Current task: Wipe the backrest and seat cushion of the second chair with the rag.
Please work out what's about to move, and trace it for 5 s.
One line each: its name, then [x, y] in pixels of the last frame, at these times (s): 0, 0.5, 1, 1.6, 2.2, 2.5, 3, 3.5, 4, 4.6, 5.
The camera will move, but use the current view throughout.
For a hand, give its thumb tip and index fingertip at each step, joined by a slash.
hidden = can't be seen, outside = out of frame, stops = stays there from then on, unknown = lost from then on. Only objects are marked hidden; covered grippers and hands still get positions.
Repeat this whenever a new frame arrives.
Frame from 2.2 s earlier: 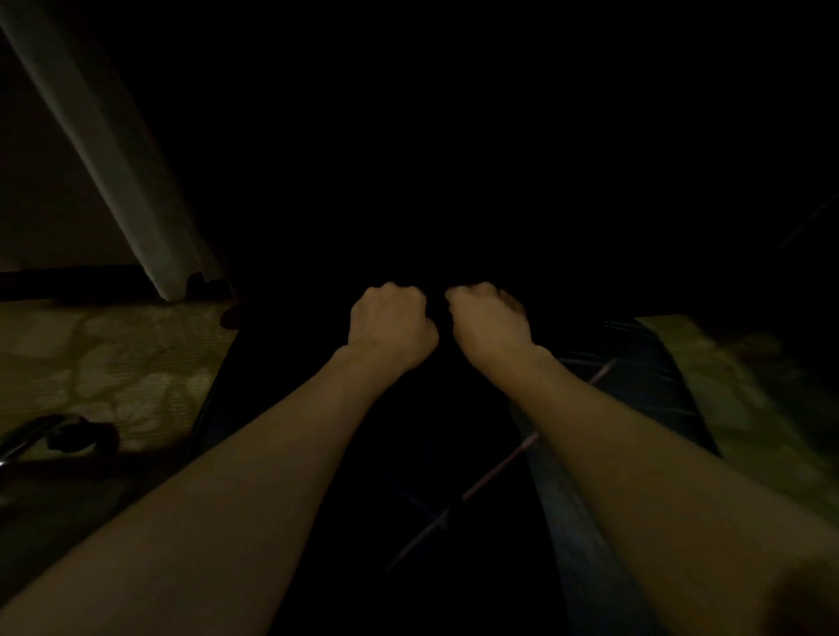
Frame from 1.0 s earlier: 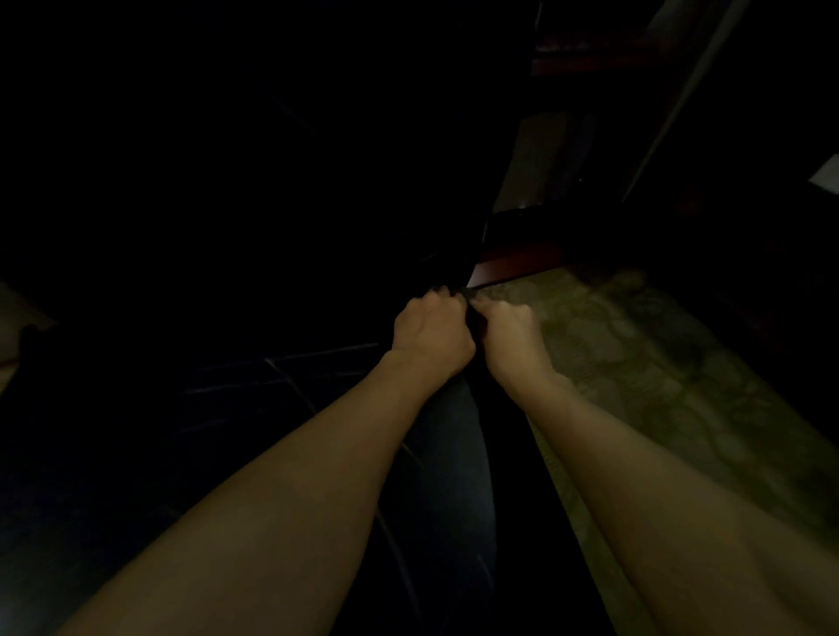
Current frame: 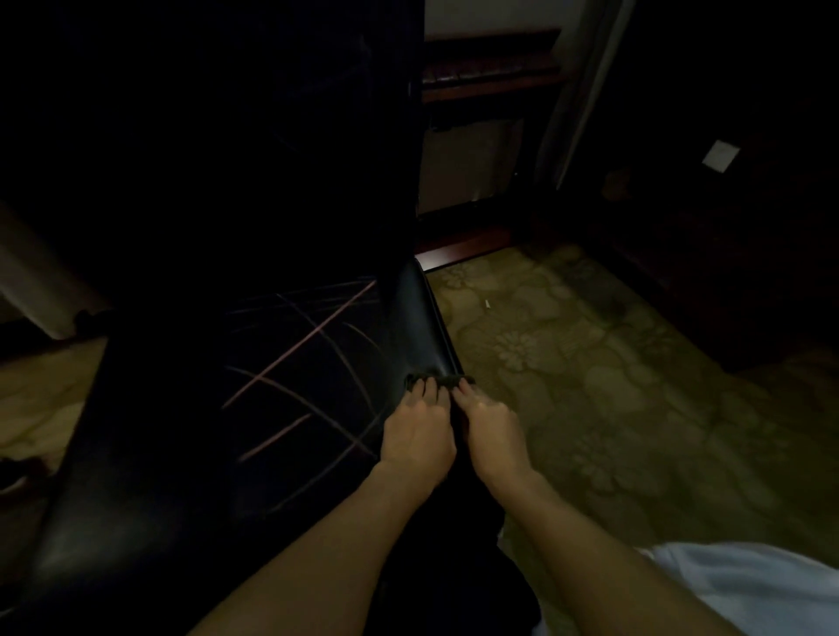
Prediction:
dark folded rag: [444, 387] [431, 368] [374, 263] [372, 289] [393, 422] [396, 480] [362, 478] [350, 392] [347, 278] [305, 266] [300, 298]
left hand: [445, 402]/[445, 368] [427, 401]/[423, 355] [371, 290]/[367, 251] [365, 309]/[365, 279] [382, 463]/[386, 401] [402, 534]/[388, 459] [376, 544]/[346, 469] [353, 438]/[339, 385] [349, 310]/[342, 269] [300, 288]/[298, 268] [296, 324]/[291, 288]
right hand: [467, 402]/[452, 372] [448, 446]/[443, 404] [387, 275]/[381, 257] [388, 300]/[378, 279] [410, 438]/[397, 398] [412, 496]/[401, 465] [391, 532]/[382, 479] [381, 471]/[372, 423] [360, 294]/[352, 270] [321, 270]/[316, 263] [324, 315]/[307, 289]

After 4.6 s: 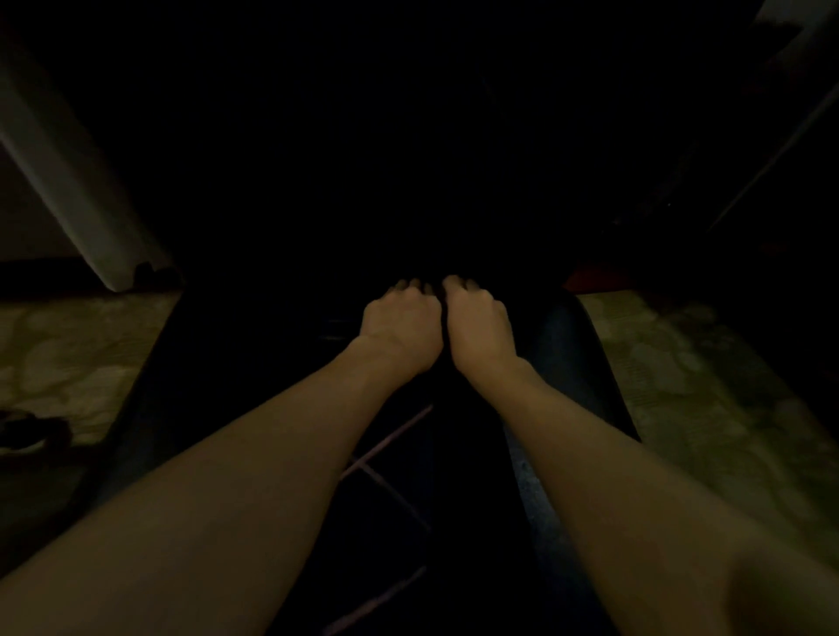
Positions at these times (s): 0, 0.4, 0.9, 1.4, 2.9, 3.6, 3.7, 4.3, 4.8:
dark folded rag: [438, 288] [432, 342] [434, 536] outside [284, 292] [352, 305] [354, 322] [361, 530] [363, 408]
left hand: [426, 320]/[425, 289] [421, 384]/[422, 324] [418, 602]/[419, 499] outside [292, 343]/[277, 279] [347, 356]/[345, 294] [350, 379]/[346, 312] [343, 629]/[347, 514] [366, 503]/[350, 408]
right hand: [460, 300]/[451, 287] [462, 376]/[441, 328] [475, 582]/[453, 494] outside [301, 317]/[290, 273] [370, 332]/[363, 299] [374, 352]/[364, 311] outside/[371, 604] [390, 532]/[384, 454]

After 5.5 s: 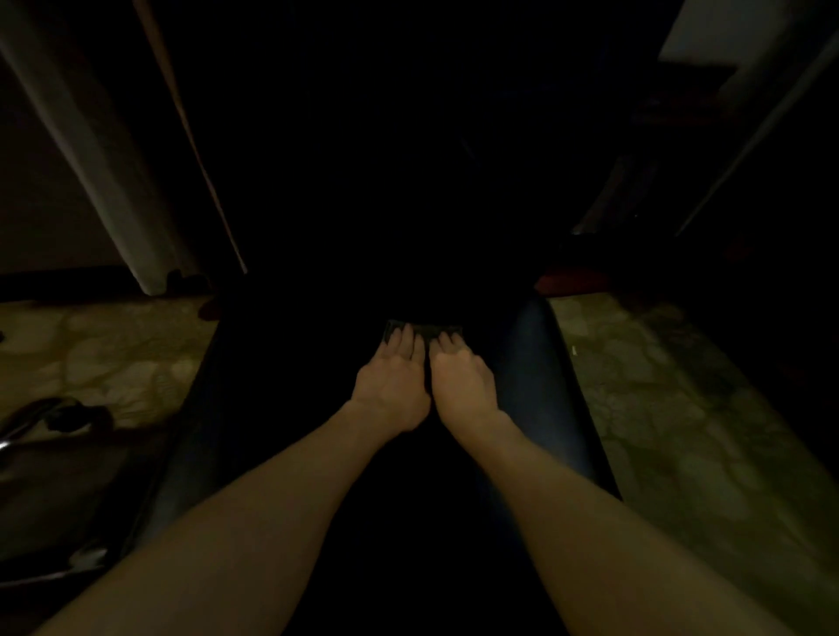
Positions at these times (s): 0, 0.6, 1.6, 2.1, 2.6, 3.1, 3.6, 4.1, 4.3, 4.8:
dark folded rag: [425, 333] [432, 511] [246, 358] [204, 396] [199, 421] [207, 384] [178, 513] [285, 482] [353, 398] [405, 395]
left hand: [419, 374]/[418, 321] [420, 581]/[422, 493] [242, 410]/[235, 351] [188, 453]/[186, 385] [187, 488]/[182, 416] [196, 441]/[195, 378] [154, 587]/[165, 499] [274, 544]/[272, 465] [340, 445]/[341, 380] [397, 436]/[401, 377]
right hand: [443, 353]/[435, 331] [455, 551]/[446, 485] [268, 383]/[259, 355] [226, 415]/[221, 385] [218, 448]/[209, 405] [225, 406]/[223, 376] [201, 542]/[198, 490] [309, 533]/[293, 467] [375, 431]/[364, 386] [427, 412]/[419, 382]

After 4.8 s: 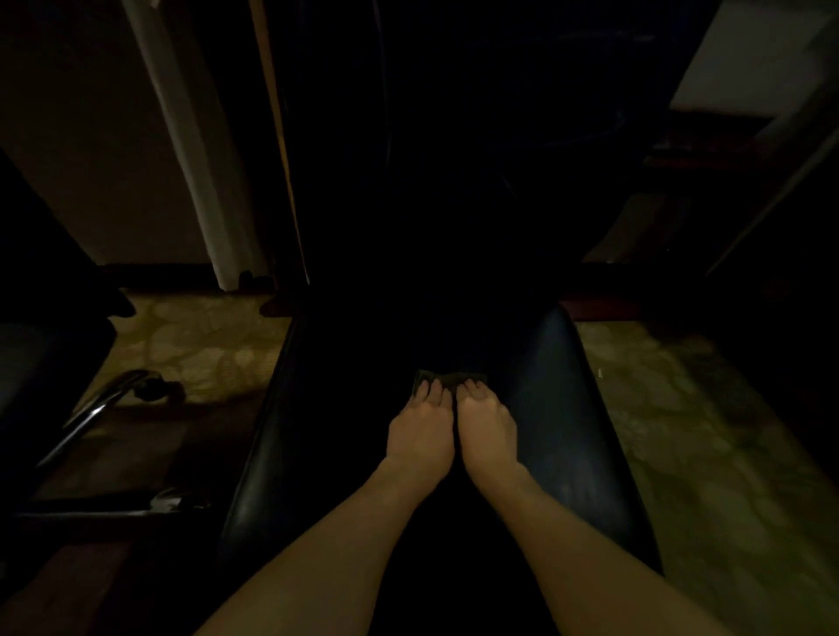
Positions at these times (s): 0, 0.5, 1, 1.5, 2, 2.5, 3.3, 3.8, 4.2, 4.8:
dark folded rag: [450, 382] [433, 480] [423, 477] [362, 395] [279, 328] [310, 403] [244, 453] [140, 419] [163, 381] [185, 365]
left hand: [442, 414]/[448, 367] [433, 509]/[437, 493] [406, 480]/[394, 471] [343, 405]/[345, 407] [267, 339]/[269, 343] [294, 394]/[293, 398] [226, 470]/[234, 467] [158, 429]/[128, 414] [135, 365]/[137, 364] [171, 369]/[161, 346]
right hand: [467, 398]/[461, 374] [455, 489]/[450, 476] [454, 474]/[456, 454] [400, 395]/[412, 401] [318, 323]/[318, 328] [328, 391]/[339, 370] [263, 430]/[273, 415] [156, 423]/[185, 409] [150, 406]/[186, 377] [210, 367]/[220, 362]

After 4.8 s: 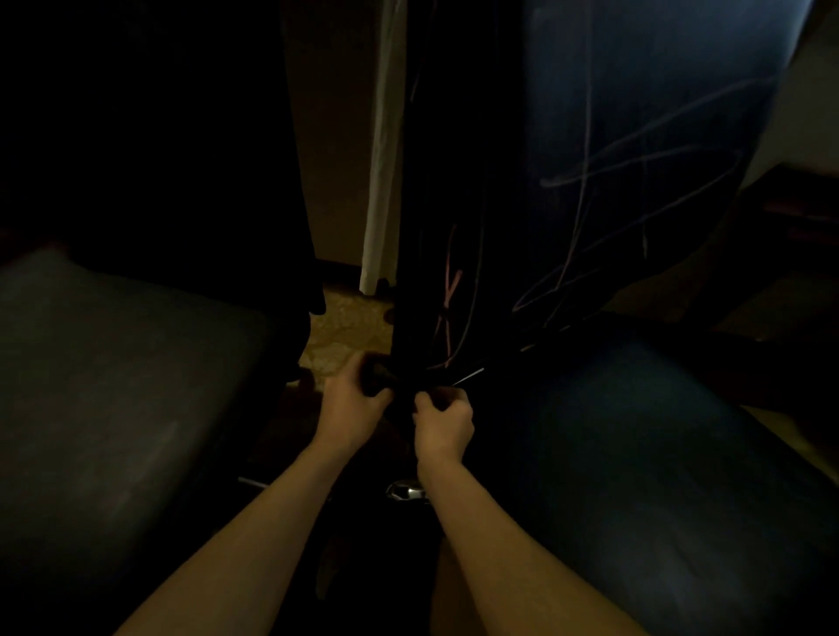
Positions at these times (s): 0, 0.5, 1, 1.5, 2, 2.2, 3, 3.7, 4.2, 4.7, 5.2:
dark folded rag: [401, 384] [407, 349] [428, 327] [453, 237] [457, 182] [456, 230] [446, 294] [441, 336] [428, 340] [422, 340] [444, 224]
left hand: [392, 387]/[388, 363] [401, 359]/[393, 334] [413, 328]/[401, 299] [443, 254]/[431, 234] [448, 201]/[447, 221] [447, 243]/[446, 259] [444, 301]/[443, 306] [437, 342]/[428, 341] [423, 342]/[423, 344] [418, 348]/[408, 340] [442, 236]/[430, 240]
right hand: [420, 391]/[426, 387] [424, 357]/[424, 359] [445, 333]/[450, 341] [483, 241]/[495, 245] [470, 163]/[513, 148] [467, 219]/[505, 211] [466, 289]/[485, 296] [454, 329]/[463, 340] [443, 340]/[451, 344] [444, 347]/[441, 350] [473, 217]/[471, 221]

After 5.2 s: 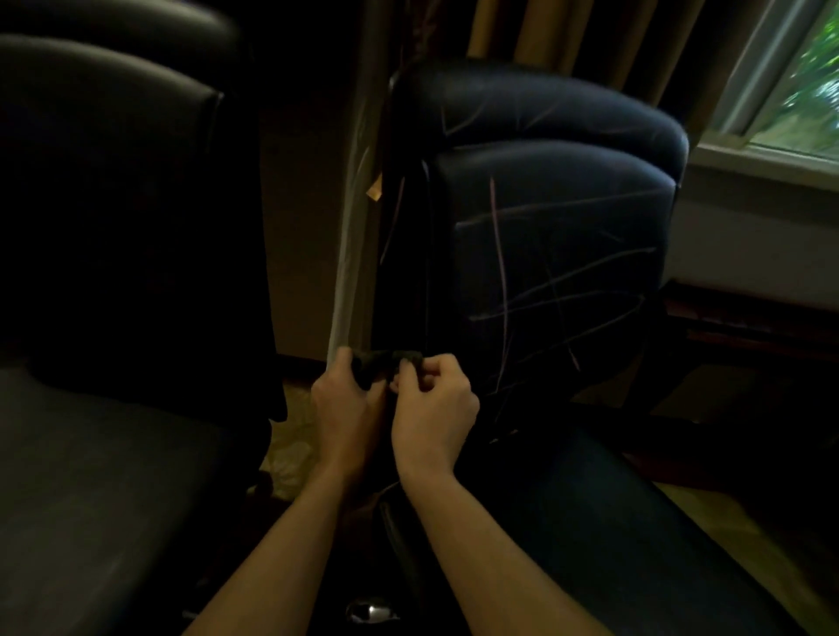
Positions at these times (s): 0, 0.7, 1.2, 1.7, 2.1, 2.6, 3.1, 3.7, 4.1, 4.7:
dark folded rag: [387, 363] [408, 188] [408, 83] [395, 251] [393, 349] [397, 319] [388, 410] [387, 474] [382, 451] [465, 428]
left hand: [387, 369]/[376, 375] [391, 188]/[377, 186] [398, 89]/[381, 92] [386, 256]/[377, 261] [387, 355]/[382, 365] [393, 326]/[388, 346] [387, 416]/[391, 423] [379, 475]/[381, 478] [371, 451]/[371, 451] [440, 434]/[439, 428]
right hand: [408, 361]/[406, 363] [440, 197]/[448, 197] [436, 98]/[452, 106] [418, 245]/[432, 239] [409, 363]/[420, 355] [417, 298]/[428, 292] [399, 414]/[405, 417] [404, 475]/[406, 465] [406, 456]/[414, 445] [490, 433]/[491, 426]

